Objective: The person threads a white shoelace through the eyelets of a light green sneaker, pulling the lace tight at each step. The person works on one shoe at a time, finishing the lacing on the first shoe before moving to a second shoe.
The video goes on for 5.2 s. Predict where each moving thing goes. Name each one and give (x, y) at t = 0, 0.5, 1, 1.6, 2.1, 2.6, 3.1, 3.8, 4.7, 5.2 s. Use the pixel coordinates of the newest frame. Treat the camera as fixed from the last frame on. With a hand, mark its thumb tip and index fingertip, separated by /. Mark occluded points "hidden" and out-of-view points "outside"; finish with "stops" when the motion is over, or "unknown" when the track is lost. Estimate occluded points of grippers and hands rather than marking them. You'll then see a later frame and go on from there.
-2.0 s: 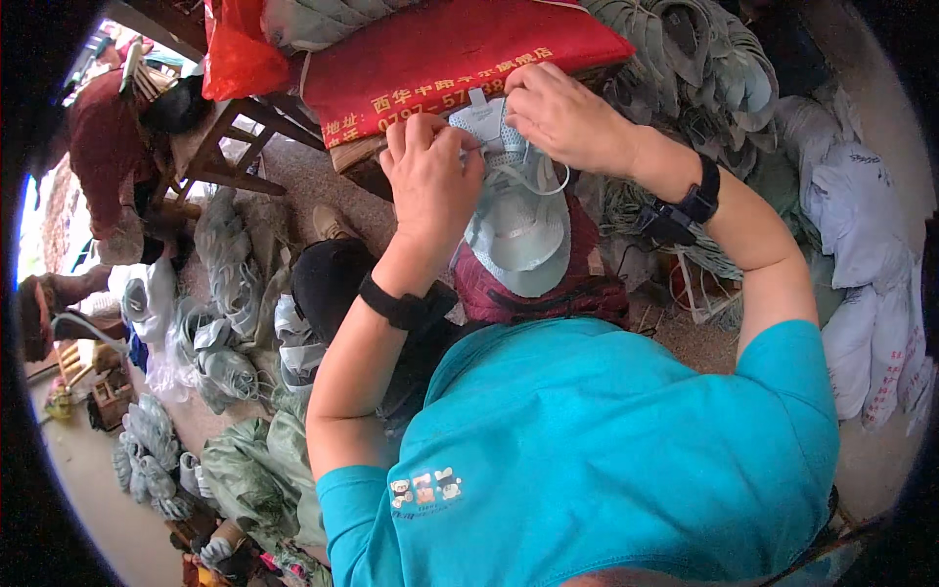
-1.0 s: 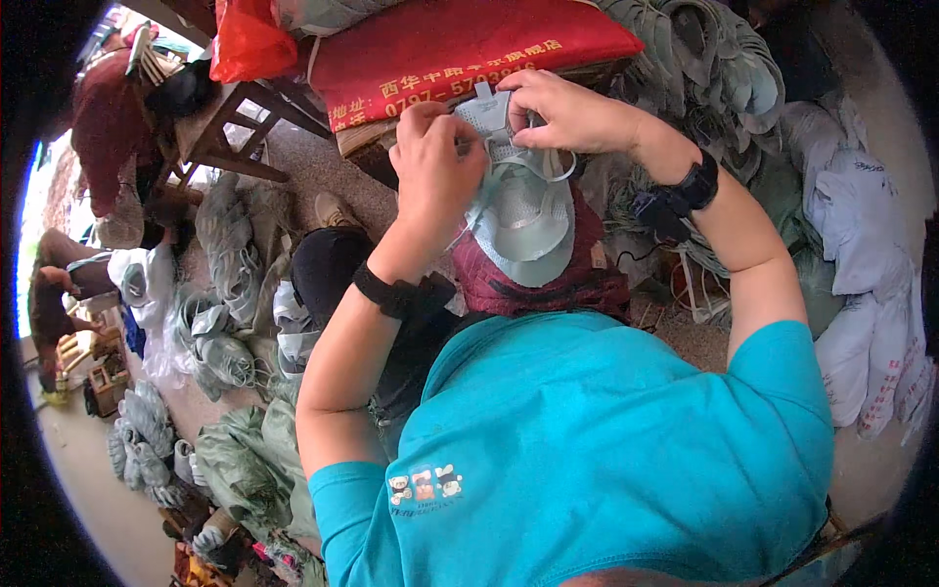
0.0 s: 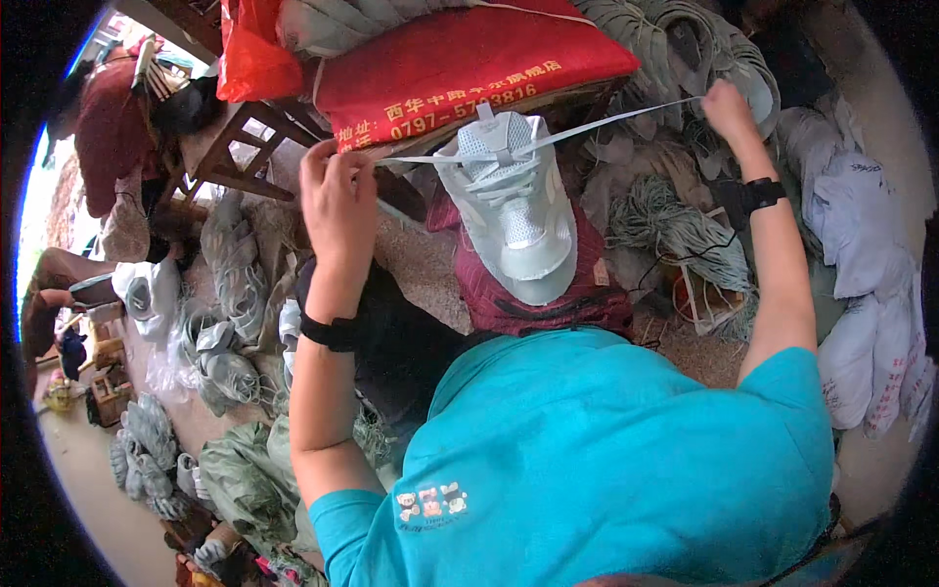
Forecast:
left hand: (367, 165)/(357, 155) (478, 192)/(465, 176) (475, 195)/(453, 209) (460, 173)/(447, 163) (465, 226)/(463, 221) (417, 186)/(414, 184) (429, 229)/(426, 225) (248, 230)/(248, 216) (446, 189)/(452, 198) (460, 179)/(440, 185)
right hand: (705, 98)/(712, 97) (531, 144)/(533, 134) (506, 155)/(511, 144) (538, 147)/(538, 131) (540, 123)/(544, 116) (525, 103)/(519, 100) (569, 81)/(550, 79) (667, 123)/(659, 113) (539, 153)/(541, 144) (563, 151)/(541, 132)

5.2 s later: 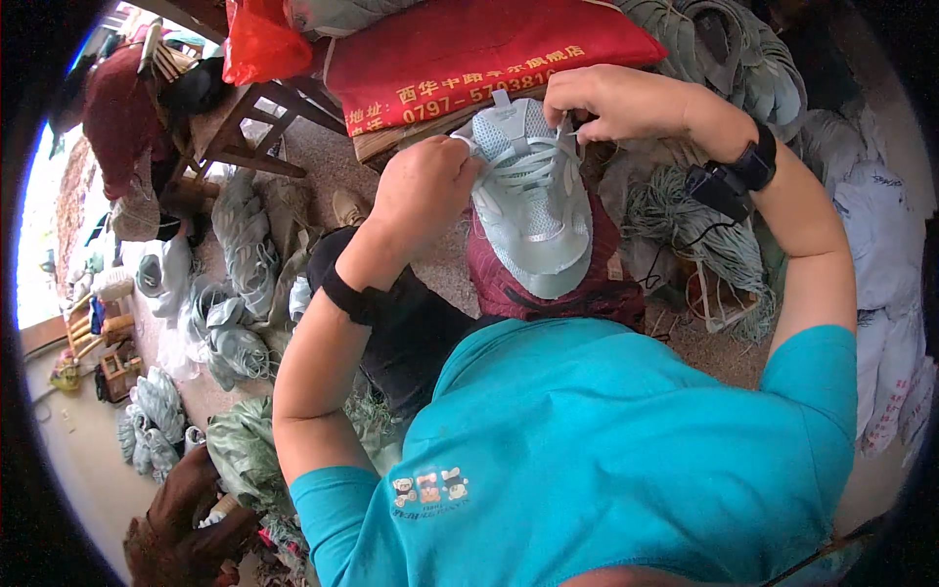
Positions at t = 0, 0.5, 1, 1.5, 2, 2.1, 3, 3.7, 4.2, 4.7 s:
light green sneaker upper: (531, 200) (531, 199) (532, 199) (530, 200) (517, 215) (522, 209) (528, 198) stops
white shoelace: (524, 161) (525, 163) (524, 164) (522, 166) (507, 184) (507, 172) (519, 160) stops
left hand: (477, 165)/(455, 170) (470, 161)/(468, 149) (467, 176)/(464, 155) (475, 152)/(470, 159) (441, 63)/(463, 73) (446, 93)/(466, 97) (401, 149)/(416, 153) (452, 159)/(448, 163) (451, 170)/(457, 146) (468, 152)/(461, 154)
right hand: (585, 141)/(563, 120) (587, 142)/(564, 124) (569, 136)/(568, 127) (545, 124)/(550, 128) (482, 138)/(470, 138) (477, 99)/(468, 97) (588, 99)/(580, 97) (564, 124)/(563, 117) (573, 125)/(564, 115) (544, 111)/(552, 122)

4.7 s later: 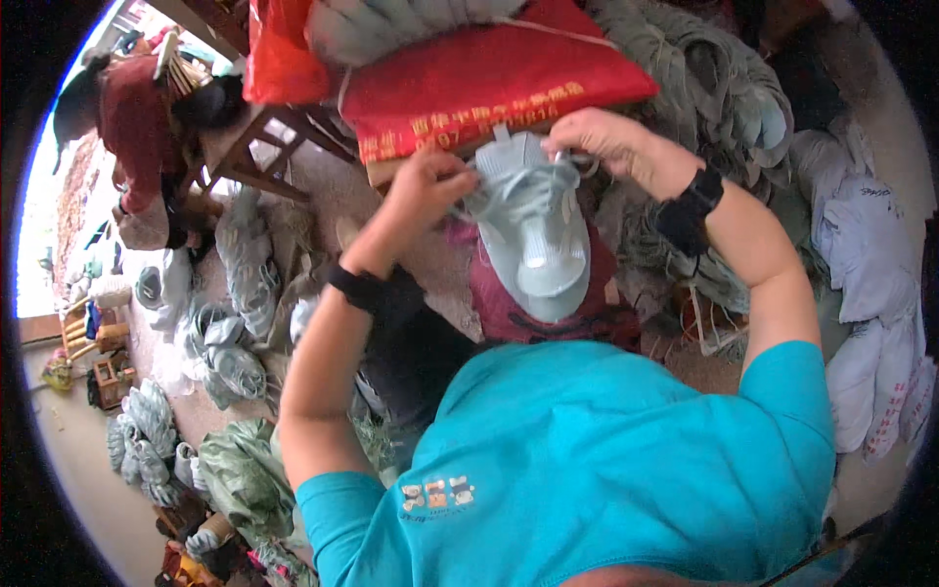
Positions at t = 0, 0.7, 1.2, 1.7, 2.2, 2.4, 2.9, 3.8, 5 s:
light green sneaker upper: (533, 227) (532, 227) (643, 64) (586, 20) (579, 17) (578, 16) (598, 19) (599, 24) (594, 40)
white shoelace: (525, 188) (527, 200) (658, 51) hidden hidden hidden hidden hidden hidden
left hand: (472, 182)/(465, 184) (488, 178)/(461, 149) (485, 130)/(482, 83) (483, 133)/(485, 121) (479, 125)/(484, 115) (487, 92)/(489, 84) (522, 36)/(526, 25) (518, 9)/(542, 28) (537, 26)/(522, 27)
right hand: (544, 144)/(550, 154) (556, 125)/(534, 147) (696, 86)/(622, 39) outside/(503, 12) outside/(497, 19) (498, 1)/(503, 16) outside (539, 23)/(543, 40) (532, 60)/(534, 40)

